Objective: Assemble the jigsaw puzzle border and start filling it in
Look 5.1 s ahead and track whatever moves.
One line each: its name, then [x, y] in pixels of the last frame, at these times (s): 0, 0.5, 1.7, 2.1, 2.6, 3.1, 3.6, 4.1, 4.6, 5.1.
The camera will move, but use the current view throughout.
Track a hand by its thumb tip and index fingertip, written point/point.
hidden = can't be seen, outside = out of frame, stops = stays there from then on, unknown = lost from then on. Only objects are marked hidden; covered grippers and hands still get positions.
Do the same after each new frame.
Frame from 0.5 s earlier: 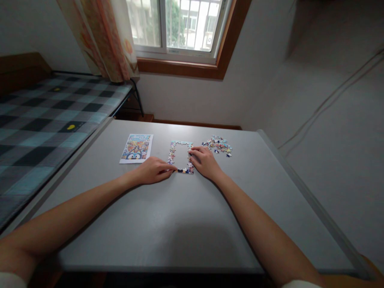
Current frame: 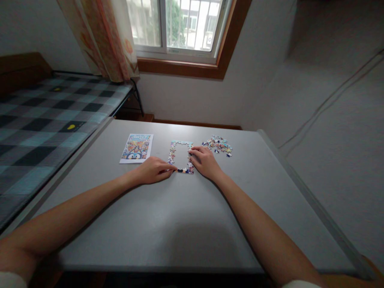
right hand: [191, 158]/[188, 154] [190, 157]/[187, 159] [191, 158]/[186, 156] [190, 158]/[185, 156] [230, 147]/[223, 142] [225, 148]/[218, 146] [225, 148]/[219, 145] [224, 148]/[220, 146] [220, 146]/[219, 140] [210, 149]/[212, 138]

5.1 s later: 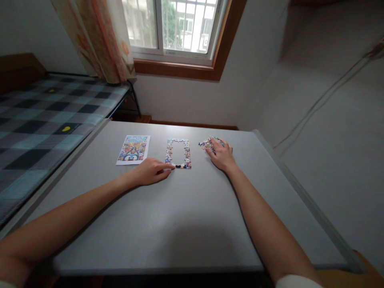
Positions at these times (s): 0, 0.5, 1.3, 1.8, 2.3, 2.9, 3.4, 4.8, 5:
right hand: [206, 149]/[209, 139] [206, 150]/[208, 140] [207, 148]/[208, 141] [207, 149]/[207, 145] [210, 148]/[208, 148] [211, 147]/[209, 149] [211, 147]/[210, 147] [217, 146]/[215, 144] [218, 146]/[215, 144]

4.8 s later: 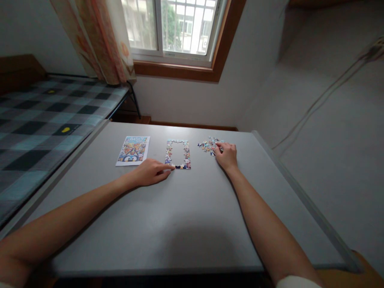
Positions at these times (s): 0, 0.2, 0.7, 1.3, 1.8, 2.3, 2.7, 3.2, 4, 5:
right hand: [217, 147]/[214, 145] [218, 147]/[215, 145] [218, 147]/[216, 144] [219, 147]/[218, 141] [219, 147]/[219, 140] [216, 147]/[219, 140] [217, 147]/[219, 140] [220, 148]/[220, 143] [222, 149]/[219, 144] [229, 142]/[224, 150]

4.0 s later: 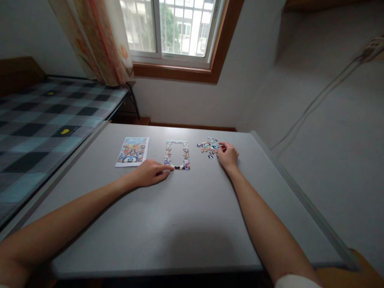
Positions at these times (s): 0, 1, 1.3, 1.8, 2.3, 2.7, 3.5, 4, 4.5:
right hand: [221, 149]/[218, 145] [227, 142]/[223, 150] [228, 143]/[224, 147] [220, 154]/[224, 152] [221, 153]/[224, 152] [226, 150]/[228, 149] [223, 154]/[225, 153] stops

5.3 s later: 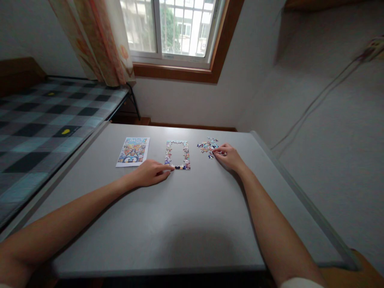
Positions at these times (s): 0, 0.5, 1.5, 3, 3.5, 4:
small jigsaw puzzle piece: [214, 151] [213, 151] [214, 152] [214, 152] [215, 150] [203, 151]
right hand: [215, 153]/[212, 153] [214, 154]/[211, 152] [215, 154]/[214, 154] [214, 154]/[214, 154] [215, 152]/[214, 154] [204, 154]/[202, 155]

